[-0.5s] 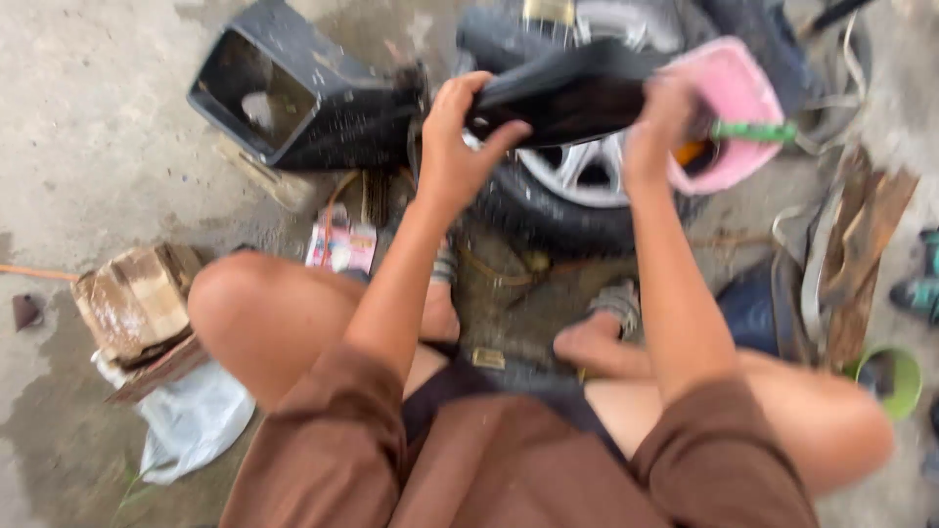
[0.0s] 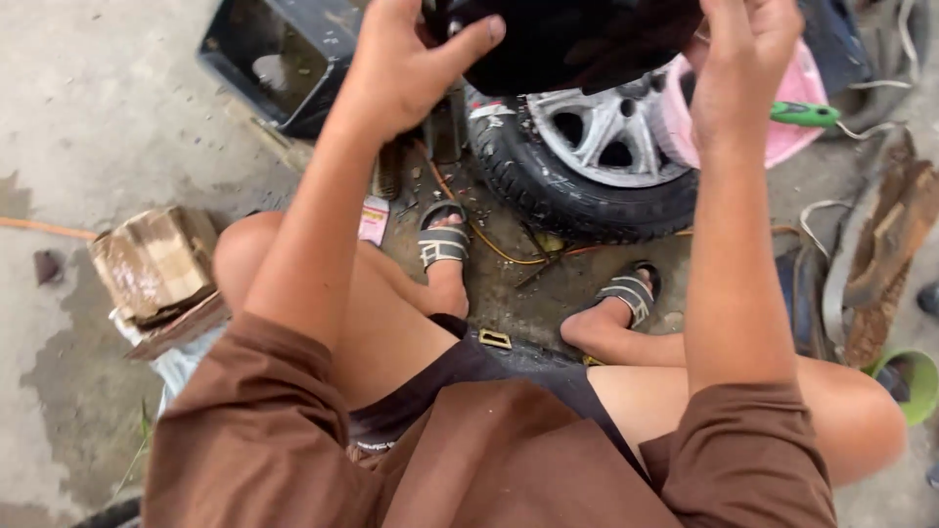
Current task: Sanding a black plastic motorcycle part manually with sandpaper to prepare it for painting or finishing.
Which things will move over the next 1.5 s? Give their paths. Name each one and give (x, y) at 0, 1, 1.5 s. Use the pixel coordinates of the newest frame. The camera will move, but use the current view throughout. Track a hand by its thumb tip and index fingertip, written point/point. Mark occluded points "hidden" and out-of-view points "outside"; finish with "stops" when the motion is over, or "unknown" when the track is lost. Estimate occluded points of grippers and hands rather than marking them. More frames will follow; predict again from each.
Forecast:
black plastic motorcycle side cover: (572, 37) (284, 235) (293, 274)
left hand: (492, 24)/outside (263, 273)/(257, 271) (302, 313)/(277, 324)

